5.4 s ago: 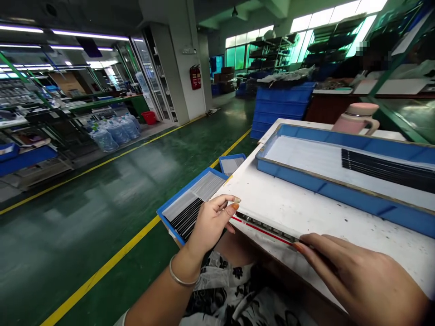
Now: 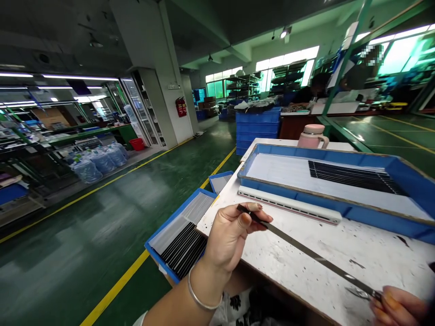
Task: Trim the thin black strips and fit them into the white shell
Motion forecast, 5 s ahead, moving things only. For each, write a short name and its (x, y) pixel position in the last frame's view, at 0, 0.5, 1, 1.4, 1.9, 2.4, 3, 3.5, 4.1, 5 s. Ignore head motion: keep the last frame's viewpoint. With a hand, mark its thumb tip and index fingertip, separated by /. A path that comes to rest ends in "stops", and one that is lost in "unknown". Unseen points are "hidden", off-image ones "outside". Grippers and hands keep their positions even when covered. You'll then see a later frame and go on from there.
thin black strip: (309, 252) (227, 301) (240, 308) (253, 305) (265, 304) (262, 304) stops
silver craft knife: (360, 294) (360, 294) (321, 291) (291, 289) (277, 293) (274, 288) (271, 293) stops
left hand: (253, 211)/(258, 210) (265, 268)/(266, 284) (269, 271)/(269, 287) (276, 275)/(273, 290) (274, 277)/(262, 300) (269, 278)/(259, 303) stops

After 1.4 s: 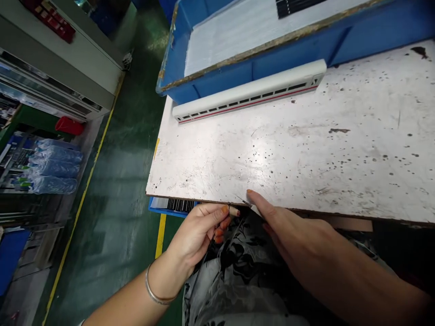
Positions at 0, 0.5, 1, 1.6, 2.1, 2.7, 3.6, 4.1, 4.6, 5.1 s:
thin black strip: (209, 254) (226, 240) (226, 237) (224, 236) (224, 236) (225, 237) stops
silver craft knife: (254, 208) (244, 212) (240, 209) stops
left hand: (234, 205)/(236, 216) (235, 204)/(226, 231) stops
right hand: (280, 230)/(251, 195) (286, 236)/(243, 201) (271, 227)/(242, 199) (274, 234)/(242, 202) (272, 234)/(241, 202) (268, 234)/(242, 200) (269, 244)/(241, 201) (272, 238)/(242, 201) unknown

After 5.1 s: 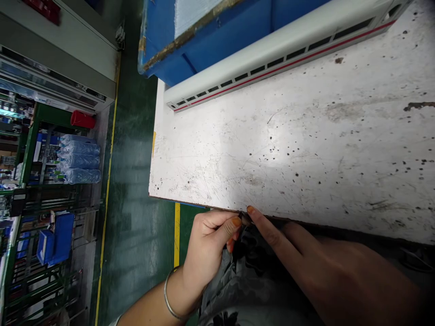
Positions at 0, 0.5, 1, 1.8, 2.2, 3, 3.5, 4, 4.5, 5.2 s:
thin black strip: (233, 258) (233, 258) (233, 258) (233, 259) (232, 263) (233, 287) (235, 274) (229, 265) (230, 263) (232, 261)
silver craft knife: (251, 222) (251, 223) (250, 221) (251, 221) (250, 219) (281, 228) (285, 212) (265, 225) (261, 223) (260, 224)
left hand: (241, 215)/(234, 245) (242, 216)/(234, 244) (242, 214)/(235, 244) (242, 215)/(235, 245) (242, 215)/(236, 243) (262, 235)/(256, 267) (260, 227)/(262, 250) (251, 219)/(240, 245) (249, 218)/(240, 244) (248, 217)/(247, 244)
right hand: (294, 255)/(254, 213) (293, 262)/(253, 212) (298, 256)/(253, 212) (295, 261)/(253, 210) (308, 258)/(254, 212) (276, 237)/(288, 262) (291, 228)/(276, 204) (333, 262)/(270, 215) (316, 256)/(263, 213) (315, 260)/(262, 212)

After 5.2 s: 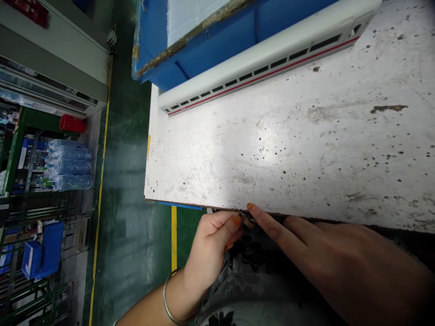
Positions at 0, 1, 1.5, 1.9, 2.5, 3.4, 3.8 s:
left hand: (242, 214)/(242, 240) (244, 214)/(230, 241) stops

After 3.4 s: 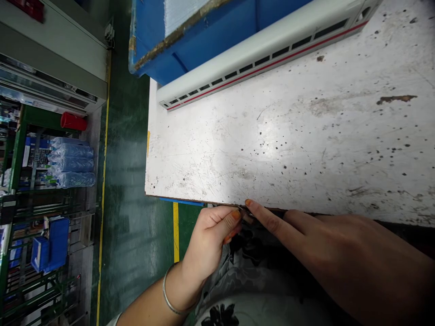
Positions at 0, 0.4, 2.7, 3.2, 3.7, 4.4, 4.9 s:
thin black strip: (226, 254) (225, 252) (217, 267) (215, 267) (219, 264) (220, 259) (220, 258)
left hand: (243, 209)/(228, 235) (243, 209)/(229, 235) (233, 206)/(232, 235) (234, 206)/(236, 227) (245, 210)/(238, 236) (241, 208)/(237, 237) (241, 207)/(235, 236)

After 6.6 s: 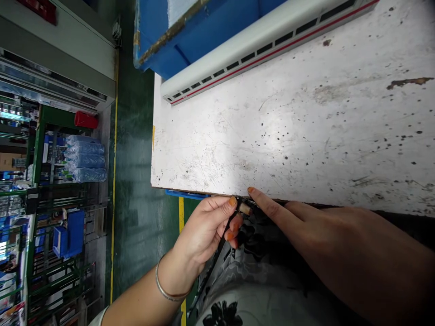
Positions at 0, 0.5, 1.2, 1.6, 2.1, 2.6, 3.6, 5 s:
thin black strip: (217, 252) (212, 253) (214, 250) (214, 248) (214, 245) (216, 242) (215, 244) (160, 245)
silver craft knife: (254, 204) (251, 202) (251, 203) (250, 202) (248, 202) (248, 201) (252, 202) (330, 97)
left hand: (244, 199)/(237, 221) (246, 202)/(232, 225) (242, 204)/(254, 218) (243, 202)/(249, 216) (244, 201)/(230, 225) (244, 200)/(228, 224) (242, 200)/(240, 218) (38, 155)/outside
right hand: (302, 234)/(253, 189) (298, 241)/(250, 189) (299, 245)/(251, 190) (297, 242)/(252, 188) (298, 240)/(250, 190) (293, 236)/(251, 190) (301, 242)/(254, 188) (341, 107)/(327, 78)

